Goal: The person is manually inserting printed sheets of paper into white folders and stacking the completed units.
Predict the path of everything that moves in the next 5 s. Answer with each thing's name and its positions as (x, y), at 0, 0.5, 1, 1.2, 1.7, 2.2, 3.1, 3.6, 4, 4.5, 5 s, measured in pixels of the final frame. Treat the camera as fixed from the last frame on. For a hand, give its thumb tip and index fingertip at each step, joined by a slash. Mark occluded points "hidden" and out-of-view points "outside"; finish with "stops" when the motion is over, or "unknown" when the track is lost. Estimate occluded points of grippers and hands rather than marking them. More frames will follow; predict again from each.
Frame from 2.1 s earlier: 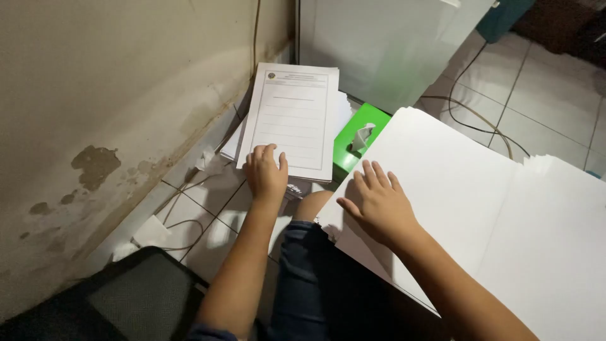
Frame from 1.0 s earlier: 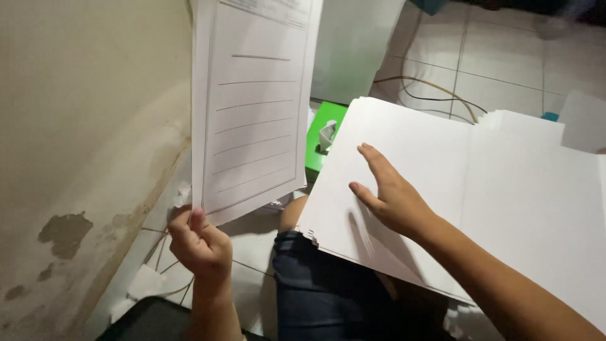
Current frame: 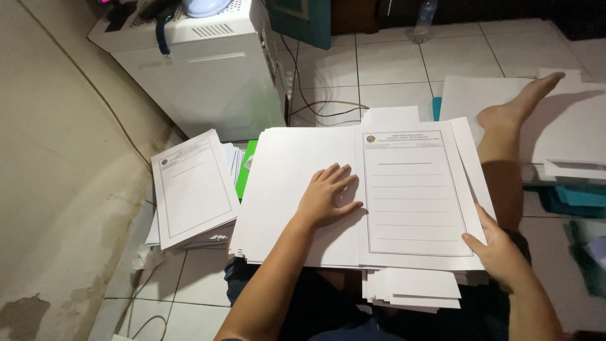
white folder with printed cover: (413, 194) (415, 194) (417, 195) (416, 192) (395, 179) (348, 195) (359, 198) (358, 197) (354, 195) (354, 196) (360, 205)
left hand: (360, 205)/(356, 179) (361, 216)/(358, 182) (361, 217)/(359, 184) (360, 218)/(358, 180) (353, 201)/(357, 179) (213, 169)/(243, 138) (367, 179)/(371, 163) (368, 180)/(373, 165) (370, 175)/(367, 155) (375, 178)/(369, 155) (369, 175)/(362, 154)
right hand: (465, 236)/(474, 203) (469, 232)/(476, 204) (476, 227)/(485, 214) (462, 229)/(486, 208) (419, 192)/(418, 185) (346, 246)/(350, 211) (377, 238)/(385, 205) (430, 217)/(451, 191) (441, 215)/(462, 195) (431, 154)/(448, 137) (447, 182)/(457, 158)

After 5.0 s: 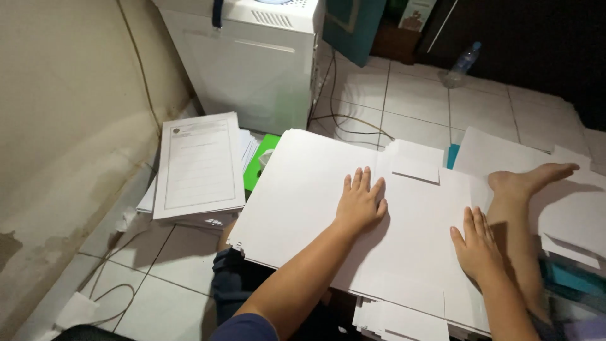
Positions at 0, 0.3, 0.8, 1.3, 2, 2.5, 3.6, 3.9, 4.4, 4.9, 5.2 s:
white folder with printed cover: (365, 227) (366, 227) (366, 223) (369, 225) (371, 221) (367, 220) (358, 219) (369, 219) (368, 221) (372, 221) (376, 210)
left hand: (384, 202)/(381, 179) (385, 202)/(382, 179) (387, 200)/(383, 178) (387, 199)/(384, 180) (386, 199)/(384, 179) (378, 194)/(374, 174) (384, 199)/(376, 176) (385, 200)/(377, 176) (389, 199)/(383, 176) (389, 242)/(391, 214) (326, 263)/(336, 247)
right hand: (454, 229)/(468, 208) (450, 257)/(468, 233) (453, 190)/(467, 176) (423, 289)/(413, 282) (409, 286)/(429, 260) (396, 207)/(433, 197) (439, 192)/(457, 180) (419, 288)/(454, 266) (406, 292)/(432, 260) (408, 292)/(432, 261) (383, 285)/(391, 250)

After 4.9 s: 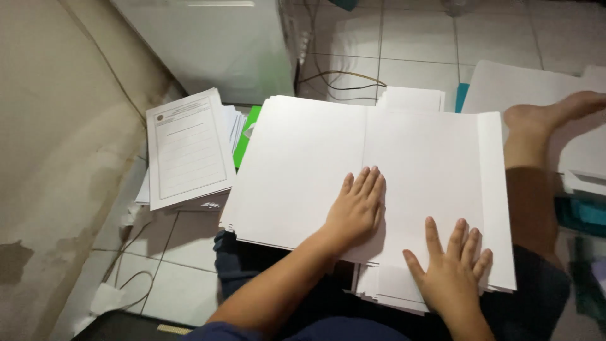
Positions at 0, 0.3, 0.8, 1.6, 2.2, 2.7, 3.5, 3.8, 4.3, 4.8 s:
white folder with printed cover: (189, 148) (189, 148) (189, 148) (182, 148) (183, 146) (184, 146) (182, 147) (176, 142) (232, 118) (433, 191)
left hand: (382, 205)/(382, 176) (316, 236)/(325, 218) (170, 184)/(145, 184) (153, 185)/(136, 184) (155, 187)/(147, 190) (152, 186)/(146, 189) (142, 180)/(140, 180) (135, 173)/(132, 166) (195, 217)/(191, 205) (347, 189)/(365, 176)
right hand: (406, 254)/(430, 219) (378, 250)/(386, 213) (215, 199)/(219, 175) (214, 193)/(224, 186) (217, 188)/(222, 184) (209, 181)/(220, 169) (213, 169)/(221, 160) (209, 169)/(224, 159) (304, 157)/(299, 143) (490, 237)/(498, 208)

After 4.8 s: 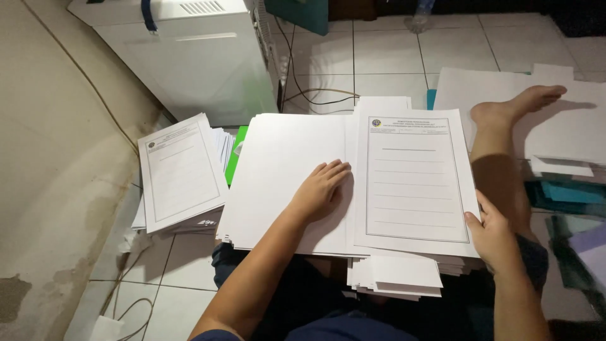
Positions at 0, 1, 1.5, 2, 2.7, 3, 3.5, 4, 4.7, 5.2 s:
white folder with printed cover: (415, 182) (405, 186) (390, 171) (340, 184) (351, 186) (349, 186) (345, 188) (345, 187) (346, 188) (350, 188)
left hand: (336, 187)/(350, 174) (349, 211)/(348, 171) (338, 192)/(350, 173) (210, 160)/(223, 136) (355, 161)/(356, 142) (357, 160)/(356, 142) (366, 165)/(356, 142) (373, 167)/(355, 141) (370, 166)/(352, 140) (360, 160)/(352, 141)
right hand: (470, 215)/(473, 189) (465, 212)/(465, 203) (423, 192)/(409, 181) (342, 230)/(347, 206) (371, 221)/(382, 197) (409, 215)/(433, 193) (426, 146)/(436, 129) (424, 185)/(422, 165) (411, 243)/(428, 207) (376, 145)/(412, 136)

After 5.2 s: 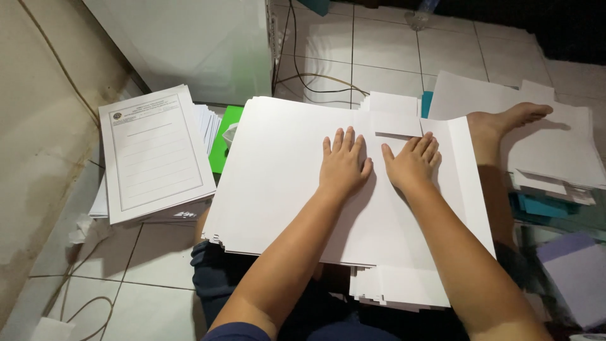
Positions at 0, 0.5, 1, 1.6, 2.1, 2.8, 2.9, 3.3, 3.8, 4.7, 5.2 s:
white folder with printed cover: (352, 188) (345, 179) (351, 184) (360, 188) (368, 187) (340, 191) (332, 187) (307, 181) stops
white folder with printed cover: (156, 152) (156, 152) (156, 152) (156, 152) (156, 152) (156, 152) (156, 152) (156, 152) (152, 149) (429, 157) (410, 192)
left hand: (369, 160)/(361, 138) (359, 154)/(353, 134) (356, 151)/(350, 132) (374, 157)/(370, 133) (367, 199)/(357, 170) (345, 238)/(338, 204) (342, 235)/(337, 202) (146, 194)/(127, 192) (114, 202)/(104, 205) (338, 198)/(342, 197) (362, 212)/(359, 173)
right hand: (384, 145)/(418, 140) (363, 119)/(379, 111) (430, 158)/(451, 142) (414, 260)/(453, 224) (412, 255)/(452, 223) (331, 133)/(344, 115) (329, 131)/(345, 114) (228, 162)/(245, 136) (174, 216)/(191, 189) (474, 223)/(495, 191) (464, 235)/(473, 209)

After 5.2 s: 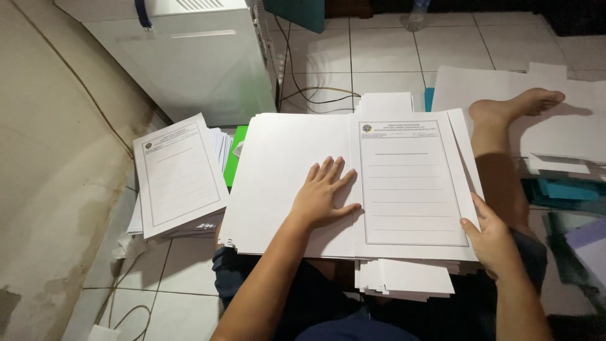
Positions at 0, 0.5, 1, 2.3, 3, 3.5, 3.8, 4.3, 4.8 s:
white folder with printed cover: (410, 185) (408, 183) (409, 184) (355, 185) stops
left hand: (359, 207)/(355, 171) (358, 211)/(355, 174) (358, 213)/(354, 176) (361, 155)/(353, 137) (361, 163)/(355, 143) (363, 165)/(359, 144) (363, 164)/(357, 143) stops
right hand: (464, 220)/(473, 194) (462, 217)/(471, 194) (453, 214)/(464, 195) (340, 230)/(353, 229) (406, 202)/(427, 184) (437, 171)/(449, 152) (447, 200)/(455, 176) (435, 145)/(443, 127) (449, 175)/(454, 154)

